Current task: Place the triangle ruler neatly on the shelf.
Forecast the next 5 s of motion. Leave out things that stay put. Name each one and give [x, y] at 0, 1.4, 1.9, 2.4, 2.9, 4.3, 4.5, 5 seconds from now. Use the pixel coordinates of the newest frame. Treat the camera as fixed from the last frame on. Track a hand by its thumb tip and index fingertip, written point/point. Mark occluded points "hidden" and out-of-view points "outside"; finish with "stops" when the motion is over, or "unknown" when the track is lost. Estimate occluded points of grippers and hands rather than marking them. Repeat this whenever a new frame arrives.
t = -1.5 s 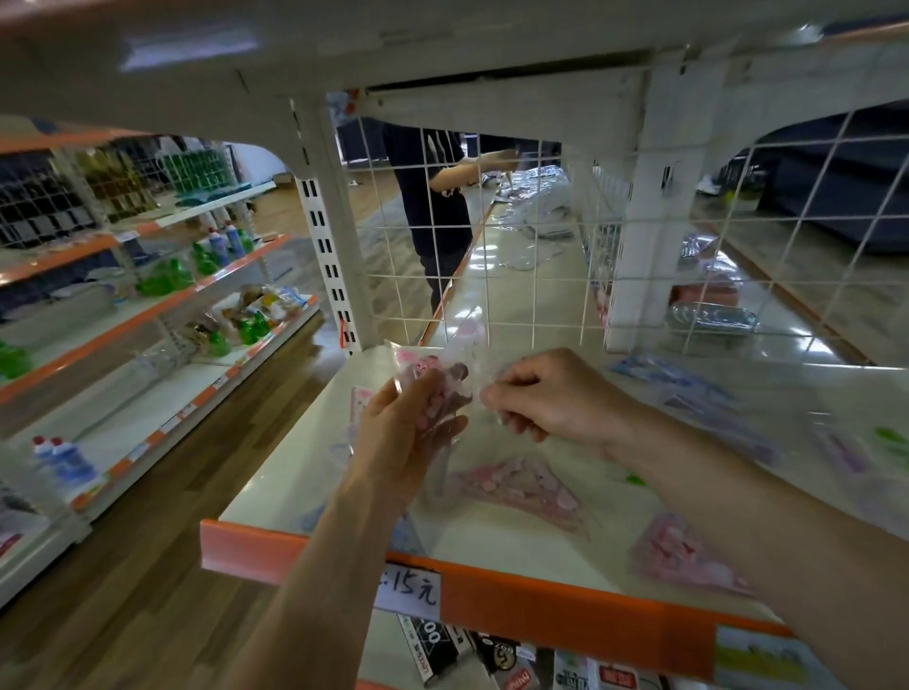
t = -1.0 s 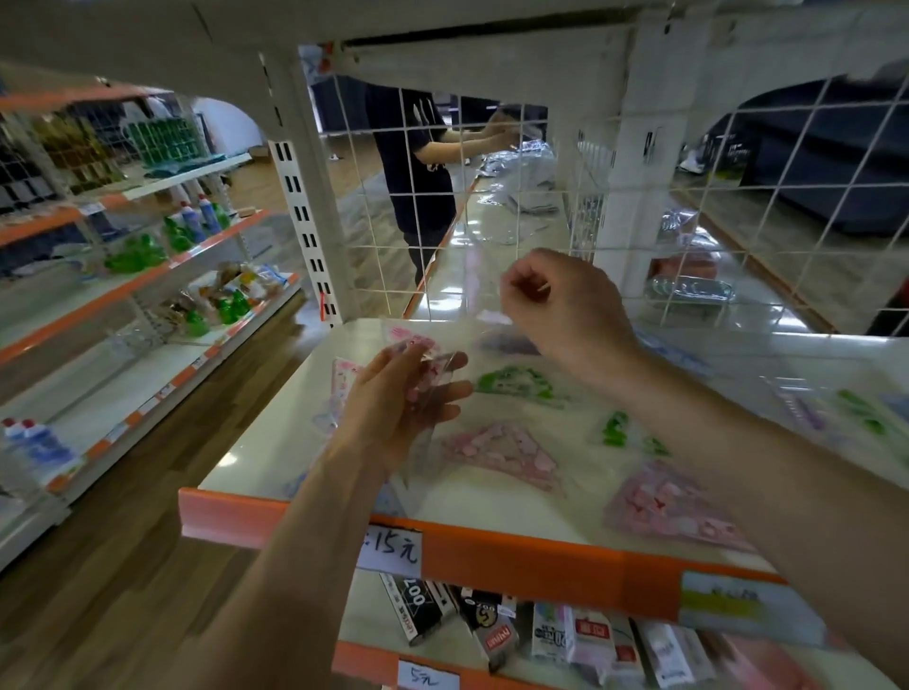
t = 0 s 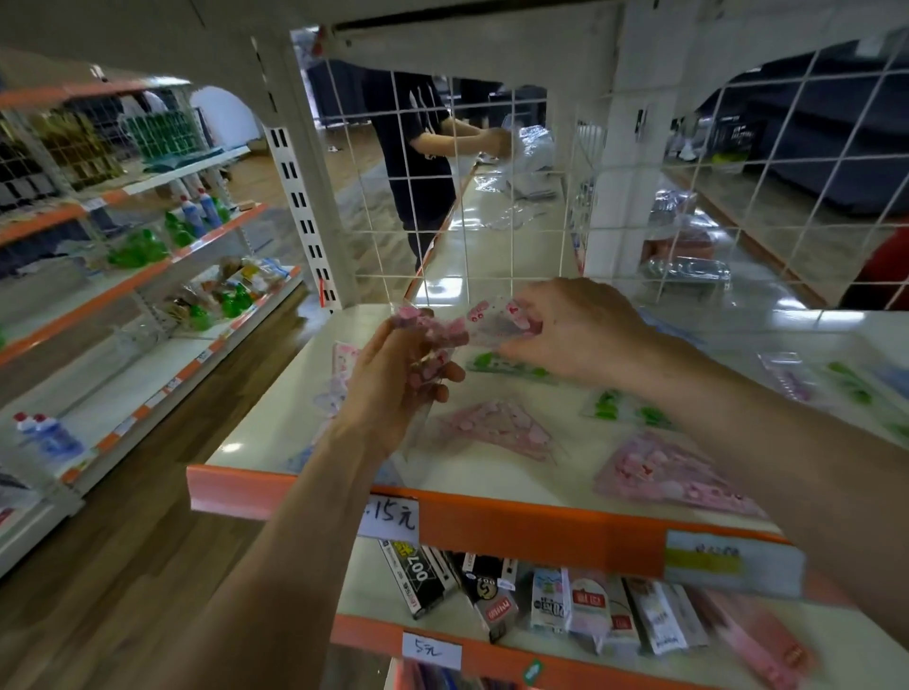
large pink patterned triangle ruler: [466, 330] [605, 323] [675, 323] [720, 351] [685, 464] [685, 472] stops
large clear triangle ruler: [423, 391] [633, 349] [663, 372] [610, 335] [630, 341] [650, 344] stops
left hand: [427, 325]/[439, 319] [630, 316]/[637, 315] [649, 337]/[665, 333] [554, 304]/[556, 308] [555, 306]/[557, 309] [578, 313]/[587, 309] [567, 311]/[571, 298] [478, 322]/[482, 313]
right hand: [493, 339]/[523, 332] [641, 329]/[647, 327] [670, 342]/[675, 341] [753, 359]/[740, 364] [708, 451]/[716, 463] [708, 359]/[709, 371] [677, 371]/[702, 358] [615, 355]/[617, 328]

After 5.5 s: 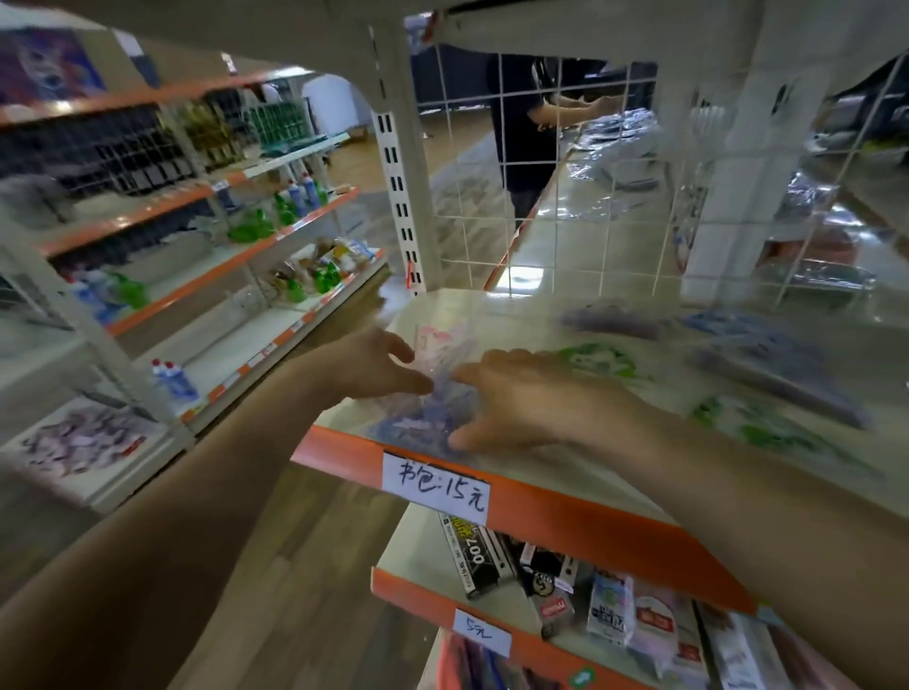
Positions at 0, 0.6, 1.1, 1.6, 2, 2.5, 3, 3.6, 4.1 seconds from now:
blue patterned triangle ruler: hidden hidden [414, 400] [384, 396] [356, 394] [430, 356] [502, 335] [479, 334] [485, 328]
left hand: [436, 382]/[417, 358] [425, 392]/[393, 375] [407, 394]/[388, 370] [365, 374]/[367, 374] [321, 360]/[327, 363] [402, 344]/[413, 337] [476, 334]/[487, 337] [460, 328]/[479, 327] [456, 319]/[481, 324]
right hand: [439, 435]/[438, 375] [417, 439]/[442, 405] [429, 412]/[424, 369] [396, 411]/[404, 389] [395, 371]/[399, 386] [453, 340]/[450, 350] [559, 320]/[544, 329] [546, 337]/[537, 306] [543, 333]/[540, 324]

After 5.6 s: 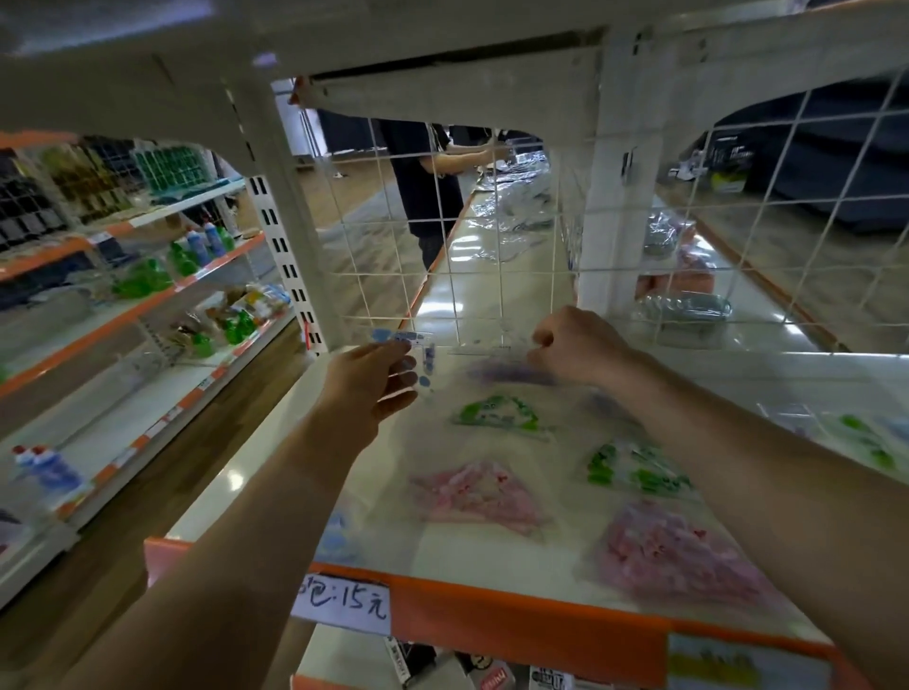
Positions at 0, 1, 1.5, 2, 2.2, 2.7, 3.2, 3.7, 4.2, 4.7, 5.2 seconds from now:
blue patterned triangle ruler: [412, 356] [492, 353] [522, 381] [545, 386] [554, 404] [477, 528] [487, 532] stops
stack of pink triangle rulers: [480, 495] [480, 495] [480, 495] [499, 470] [500, 460] [487, 468] stops
small pink patterned triangle ruler: hidden hidden hidden hidden hidden hidden hidden [302, 494] [305, 485] [325, 440] [419, 377]
left hand: [408, 348]/[412, 348] [469, 360]/[485, 355] [454, 416]/[457, 398] [511, 476]/[490, 465] [485, 465]/[491, 435] [396, 455]/[419, 441] [402, 459]/[421, 444] [281, 483]/[297, 458] [308, 488]/[288, 450] [287, 421]/[297, 450] [373, 384]/[373, 387]
right hand: [534, 353]/[550, 366] [521, 359]/[517, 351] [556, 374]/[547, 370] [591, 385]/[581, 379] [588, 404]/[580, 399] [513, 515]/[524, 532] [518, 524]/[527, 527] [355, 528]/[349, 504] [306, 513]/[321, 514] [366, 434]/[358, 461] [470, 385]/[461, 358]

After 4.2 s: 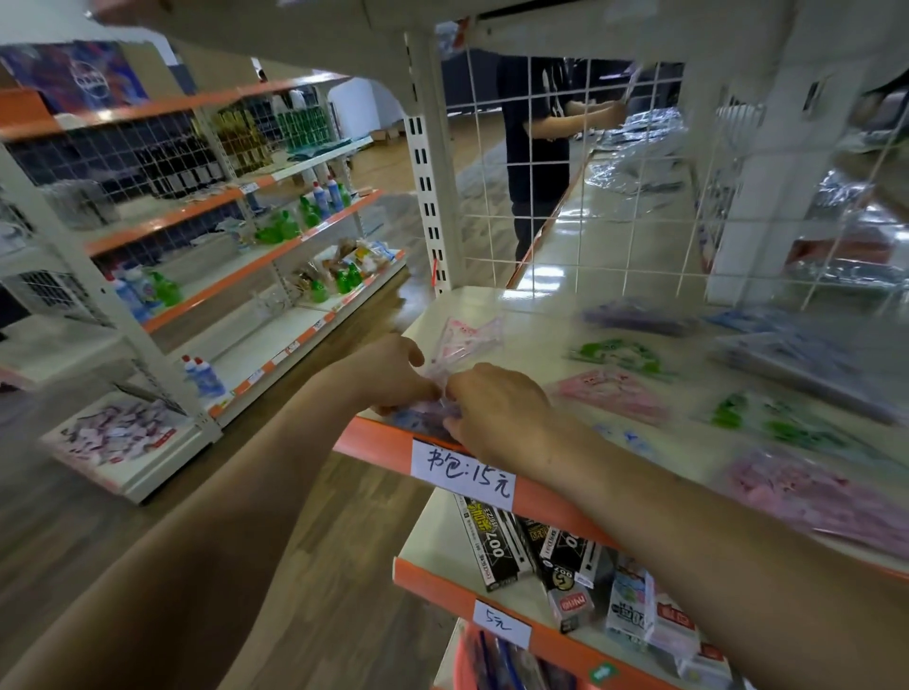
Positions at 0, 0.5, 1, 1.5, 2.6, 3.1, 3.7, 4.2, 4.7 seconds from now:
small pink patterned triangle ruler: [440, 387] [464, 349] [553, 303] [624, 363] [610, 390] stops
blue patterned triangle ruler: [423, 418] [423, 418] [423, 418] [423, 418] [438, 416] [484, 334] [611, 322] [727, 265] [622, 412]
blue patterned triangle ruler: hidden [440, 426] [440, 426] [440, 426] [435, 418] [478, 339] [583, 318] [551, 309] [531, 312]
left hand: [442, 390]/[423, 361] [434, 329]/[437, 356] [511, 304]/[510, 308] [580, 361]/[588, 346] [432, 411]/[430, 366] [477, 322]/[478, 325] [575, 335]/[592, 329] [543, 321]/[555, 317] [518, 314]/[526, 312]
right hand: [444, 405]/[456, 409] [502, 347]/[491, 370] [604, 314]/[595, 291] [660, 382]/[658, 368] [453, 423]/[439, 388] [513, 347]/[514, 340] [650, 347]/[643, 347] [782, 300]/[768, 308] [689, 399]/[687, 418]

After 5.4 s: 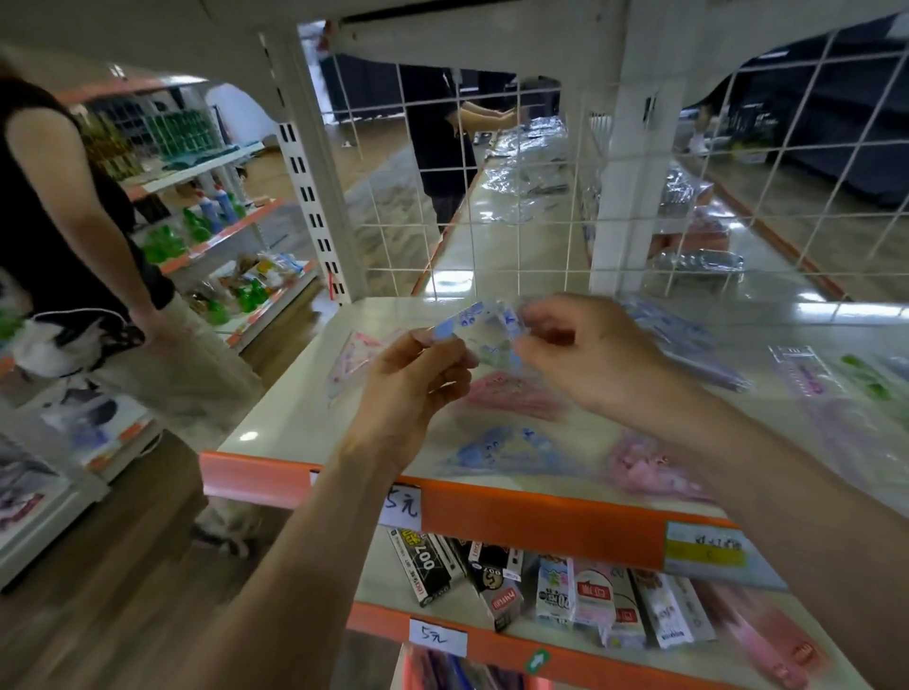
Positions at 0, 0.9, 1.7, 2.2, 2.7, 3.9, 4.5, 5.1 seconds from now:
blue patterned triangle ruler: [480, 331] [501, 451] stops
small clear triangle ruler: hidden hidden [378, 370] [374, 369] [461, 316] [532, 293] [543, 277] [534, 282]
left hand: [461, 343]/[452, 350] [402, 360]/[381, 353] [385, 384]/[373, 355] [356, 358]/[371, 341] [424, 309]/[433, 314] [504, 294]/[527, 297] [504, 222]/[542, 270] [510, 295]/[508, 275]
right hand: [507, 333]/[502, 315] [444, 377]/[454, 390] [386, 383]/[387, 372] [374, 366]/[375, 360] [491, 322]/[489, 327] [566, 288]/[558, 280] [549, 278]/[544, 260] [555, 273]/[564, 255]

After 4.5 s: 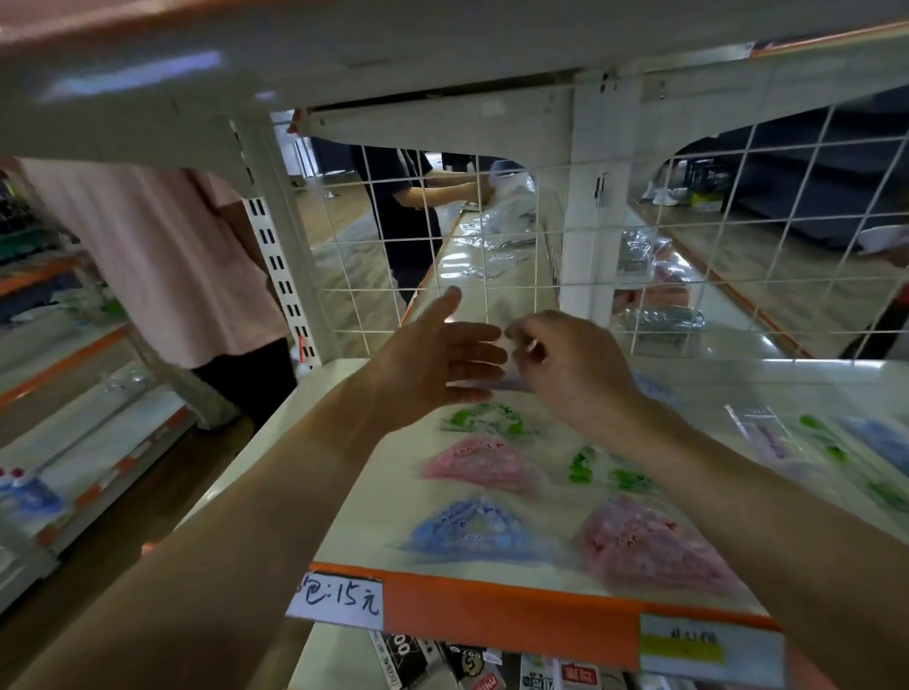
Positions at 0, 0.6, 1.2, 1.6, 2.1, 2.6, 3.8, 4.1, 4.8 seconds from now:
small clear triangle ruler: [506, 349] [501, 348] [465, 371] [492, 378] stops
small pink patterned triangle ruler: [335, 452] [335, 452] [335, 452] [335, 452] [327, 462] [340, 455] [442, 401] [488, 410] [479, 440]
small pink patterned triangle ruler: [336, 456] [336, 456] [336, 456] [336, 456] [333, 461] [344, 454] [439, 392] [472, 390] [422, 392]
left hand: [466, 297]/[505, 342] [479, 360]/[476, 339] [431, 361]/[434, 359] [350, 447]/[320, 438] [358, 457]/[322, 453] [353, 447]/[348, 443] [424, 398]/[427, 388] [438, 383]/[452, 379] [392, 396]/[399, 386]
right hand: [513, 348]/[507, 330] [522, 338]/[531, 319] [492, 365]/[493, 347] [335, 448]/[357, 434] [334, 471]/[340, 445] [332, 480]/[353, 446] [455, 403]/[453, 380] [505, 384]/[500, 380] [505, 438]/[496, 437]

